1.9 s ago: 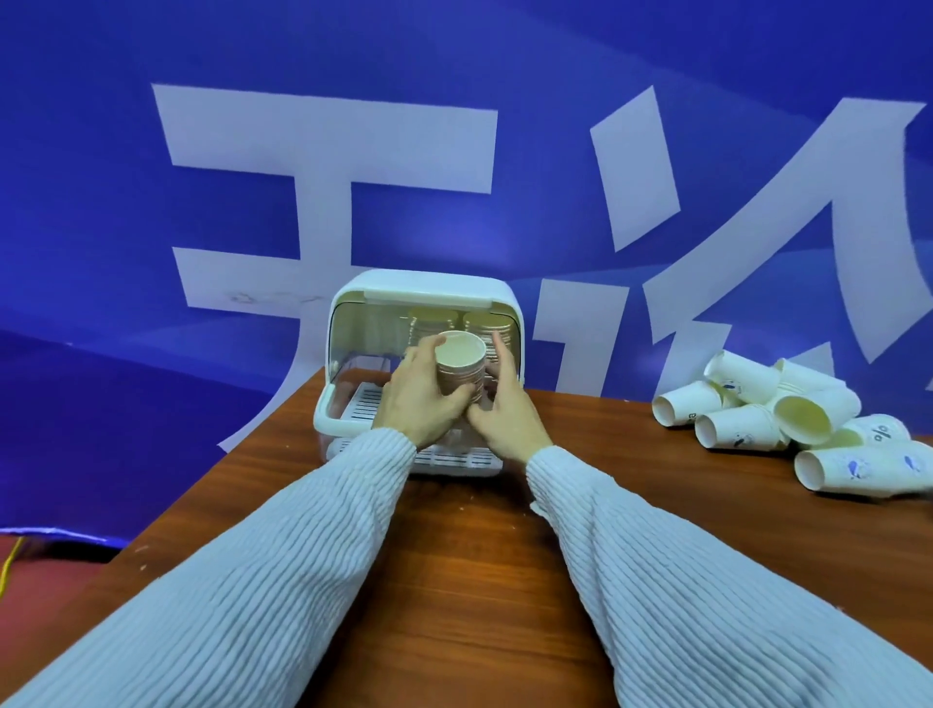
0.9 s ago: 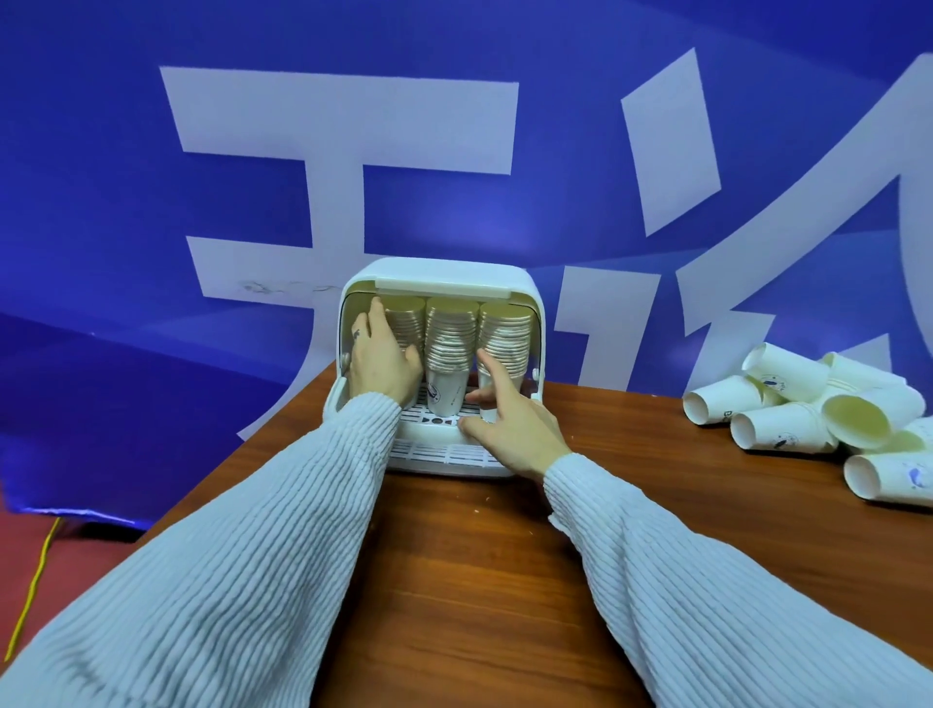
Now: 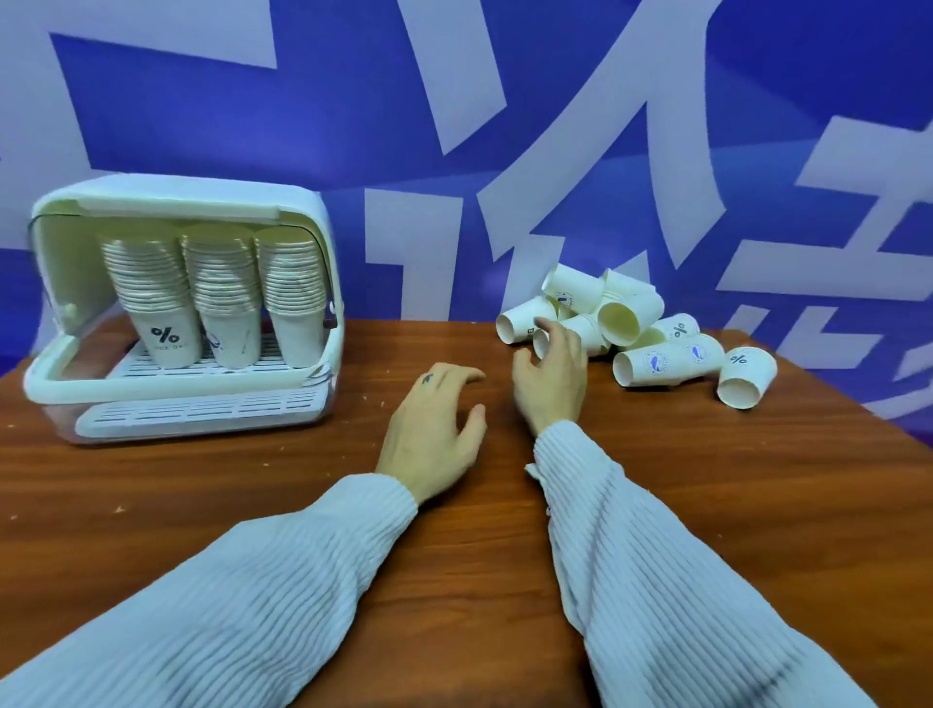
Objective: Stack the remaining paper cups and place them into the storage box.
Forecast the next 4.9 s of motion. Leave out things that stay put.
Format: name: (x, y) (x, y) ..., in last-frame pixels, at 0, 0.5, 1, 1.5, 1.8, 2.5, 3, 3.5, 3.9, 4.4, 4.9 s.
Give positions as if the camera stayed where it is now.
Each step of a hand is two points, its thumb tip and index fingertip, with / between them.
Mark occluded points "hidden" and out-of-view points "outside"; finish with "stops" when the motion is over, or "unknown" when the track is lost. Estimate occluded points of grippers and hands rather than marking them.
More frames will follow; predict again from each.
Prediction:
white paper cup: (630, 317) (631, 316) (485, 399) (498, 406) (496, 406) (103, 335) (81, 311) (220, 310) (237, 339) stops
paper cup with blue logo: (649, 366) (649, 366) (649, 366) (639, 362) (616, 377) (248, 301) (221, 352) hidden hidden hidden hidden
paper cup with dark print: (579, 336) (579, 336) (579, 336) (579, 336) (579, 336) (579, 336) (579, 336) (579, 336) (579, 336) (579, 336) (557, 342)
left hand: (478, 405)/(482, 375) (491, 417)/(495, 377) (484, 441)/(469, 336) (501, 446)/(488, 340) (509, 443)/(484, 338) (173, 334)/(61, 285) (158, 314)/(47, 272) (261, 309)/(201, 270) (245, 328)/(219, 312) (420, 364)/(417, 331) (455, 403)/(456, 362)
right hand: (527, 351)/(534, 321) (619, 352)/(634, 331) (523, 366)/(505, 359) (618, 349)/(640, 353) (626, 363)/(642, 353) (270, 313)/(267, 303) (242, 316)/(239, 289) (308, 355)/(316, 325) (313, 352)/(321, 325) (466, 334)/(476, 312) (550, 332)/(570, 323)

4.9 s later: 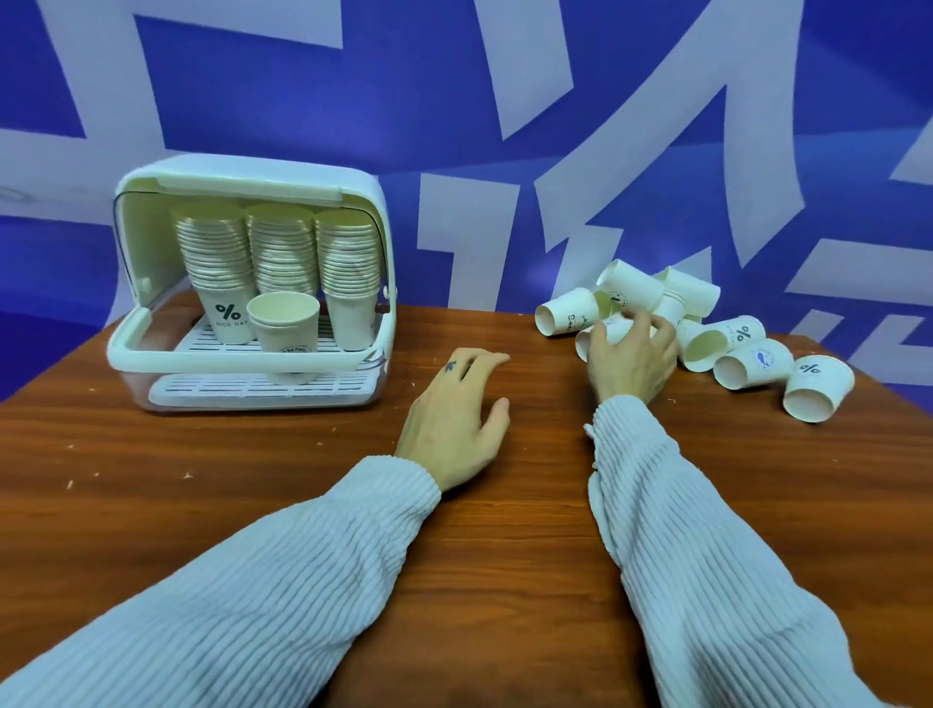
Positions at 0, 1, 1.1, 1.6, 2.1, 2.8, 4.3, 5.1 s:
paper cup with dark print: (606, 339) (477, 373) (479, 372) (487, 375) (489, 375) (222, 296) (285, 308) (267, 306)
paper cup with black lettering: (567, 312) (567, 312) (567, 312) (544, 308) (533, 314) (325, 245) hidden hidden
left hand: (503, 396)/(505, 354) (486, 395)/(466, 319) (489, 392)/(464, 316) (500, 391)/(477, 317) (499, 390)/(477, 317) (267, 310)/(166, 257) (271, 294)/(271, 289) (545, 367)/(537, 322)
right hand: (601, 328)/(622, 320) (496, 321)/(488, 347) (524, 318)/(528, 316) (551, 300)/(570, 289) (521, 312)/(542, 300) (338, 256)/(344, 266) (287, 317)/(303, 247) (619, 300)/(635, 268)

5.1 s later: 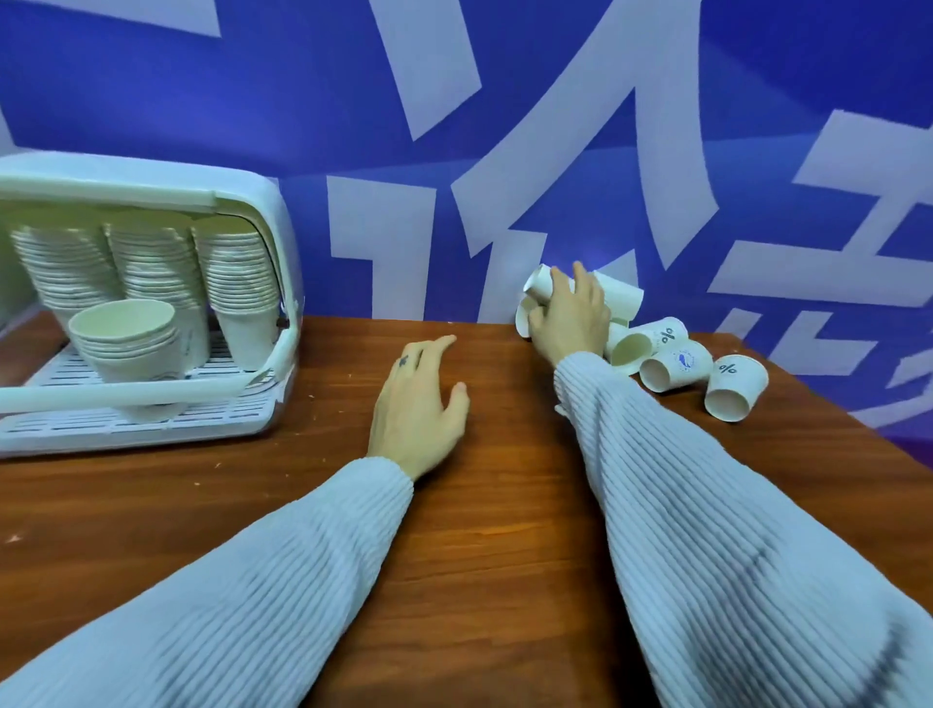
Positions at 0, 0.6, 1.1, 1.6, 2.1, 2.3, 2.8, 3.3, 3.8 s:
white paper cup with small print: (551, 286) (470, 372) (475, 394) (480, 389) (482, 388) (477, 384) (387, 344) outside outside
white paper cup: (583, 329) (583, 329) (583, 329) (582, 316) (540, 329) (526, 321) (496, 318) (92, 244) (113, 316)
left hand: (459, 382)/(450, 335) (472, 394)/(462, 309) (480, 416)/(462, 372) (482, 411)/(464, 365) (487, 409)/(468, 363) (483, 405)/(462, 358) (412, 347)/(352, 294) outside outside
right hand: (541, 307)/(557, 273) (469, 358)/(471, 339) (554, 352)/(573, 327) (546, 343)/(565, 331) (545, 344)/(555, 319) (532, 341)/(539, 338) (493, 342)/(498, 340) (137, 275)/(140, 267) (107, 340)/(116, 297)

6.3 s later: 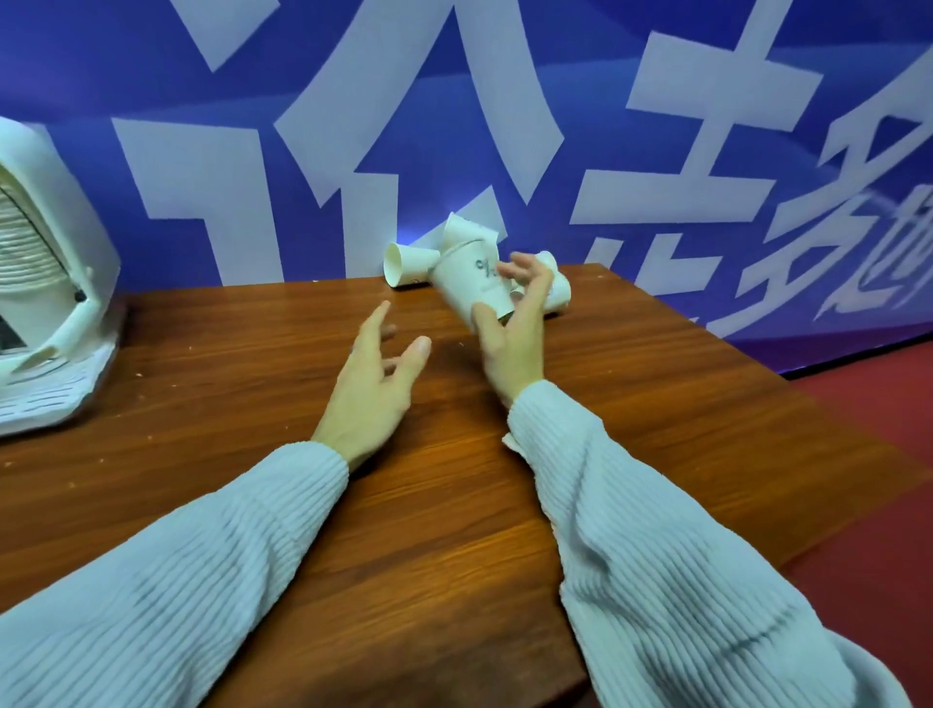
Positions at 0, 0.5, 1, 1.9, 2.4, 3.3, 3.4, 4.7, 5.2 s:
paper cup with percent sign: (474, 282) (437, 313) (400, 344) outside outside outside outside outside outside
paper cup with blue logo: (551, 293) (543, 297) (536, 300) (124, 221) outside hidden hidden hidden hidden
paper cup with round logo: (474, 285) (474, 285) (474, 285) (474, 285) (474, 285) (474, 285) (474, 285) (438, 286) (365, 342)
white paper cup: (469, 234) (469, 234) (469, 234) (469, 234) (469, 234) (469, 234) (469, 234) (469, 234) (450, 288)

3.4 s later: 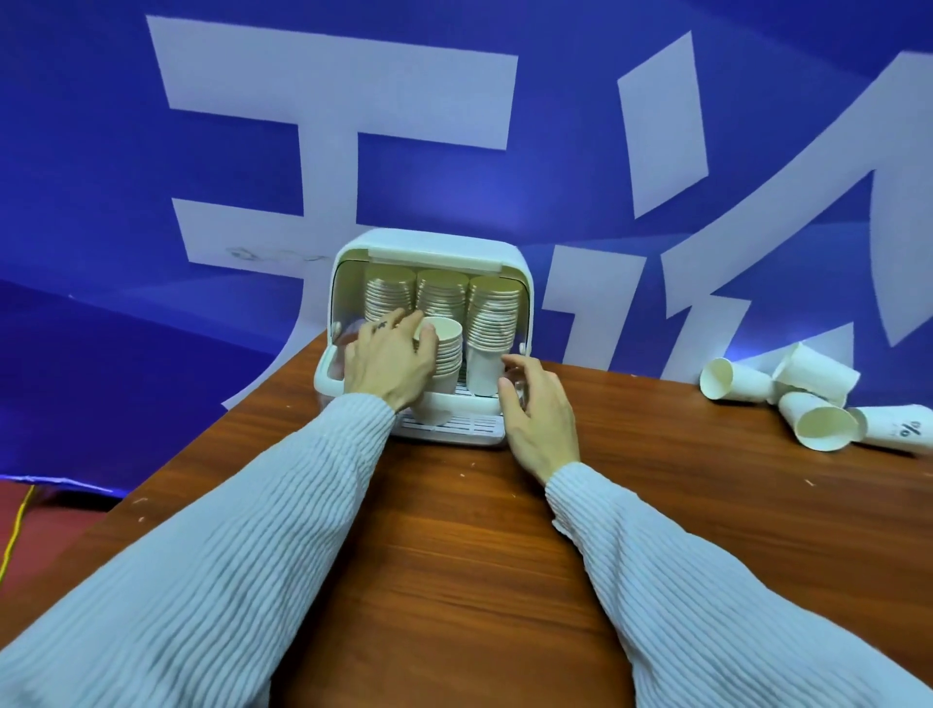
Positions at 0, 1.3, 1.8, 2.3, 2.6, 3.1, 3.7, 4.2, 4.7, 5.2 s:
paper cup with round logo: (816, 420) (783, 414) (710, 451) (703, 435) (647, 410) (395, 330) (394, 302) (436, 327) (455, 331) (431, 327)
white paper cup: (816, 374) (816, 374) (782, 416) (777, 454) (739, 417) (468, 285) (447, 330) hidden hidden hidden
left hand: (426, 325)/(420, 312) (760, 475)/(754, 423) (742, 480)/(713, 404) (748, 462)/(700, 393) (696, 438)/(642, 373) (442, 325)/(369, 301) (415, 304)/(365, 280) (462, 307)/(433, 298) (481, 323)/(466, 300) (623, 374)/(645, 354)
right hand: (504, 379)/(503, 357) (804, 416)/(800, 411) (781, 433)/(808, 385) (816, 441)/(810, 426) (784, 404)/(783, 410) (509, 286)/(508, 273) (464, 315)/(454, 325) (478, 341)/(450, 333) (498, 332)/(476, 323) (643, 368)/(616, 362)

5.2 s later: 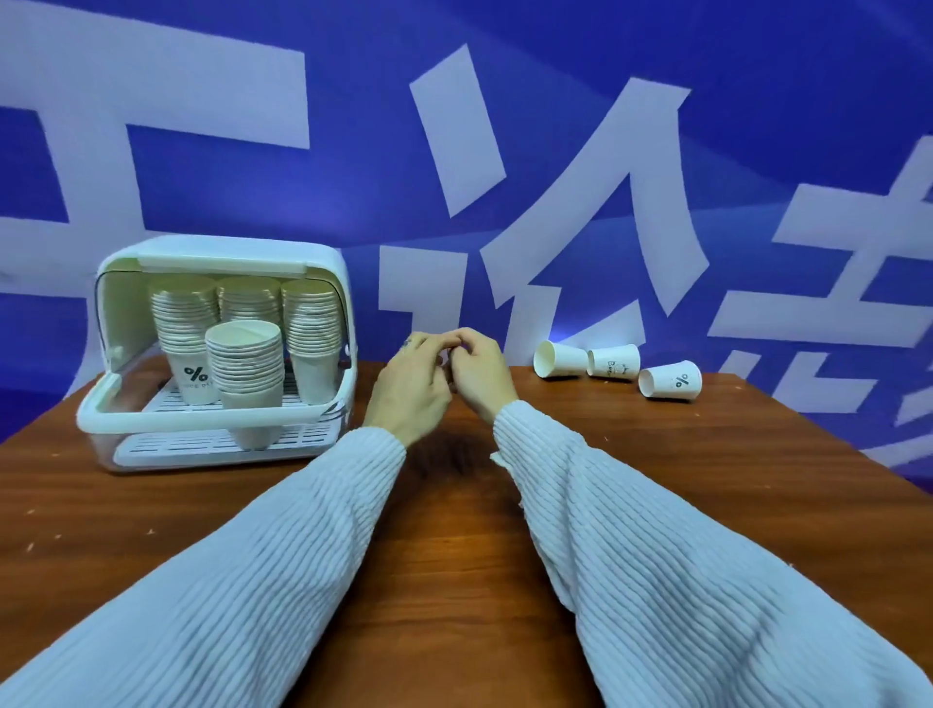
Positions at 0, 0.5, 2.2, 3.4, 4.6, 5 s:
white paper cup: (561, 361) (562, 359) (509, 421) (452, 372) (194, 258) (259, 332)
paper cup with percent sign: (671, 381) (671, 381) (642, 365) (537, 339) (235, 333) hidden
paper cup with black lettering: (614, 362) (614, 362) (614, 362) (513, 340) hidden hidden
left hand: (435, 365)/(457, 345) (489, 411)/(502, 387) (541, 433)/(512, 368) (484, 392)/(440, 340) (206, 268)/(119, 220) (246, 304)/(227, 304)
right hand: (459, 358)/(432, 355) (536, 385)/(537, 360) (654, 375)/(643, 373) (546, 349)/(532, 349) (277, 326)/(258, 288) (299, 357)/(295, 329)

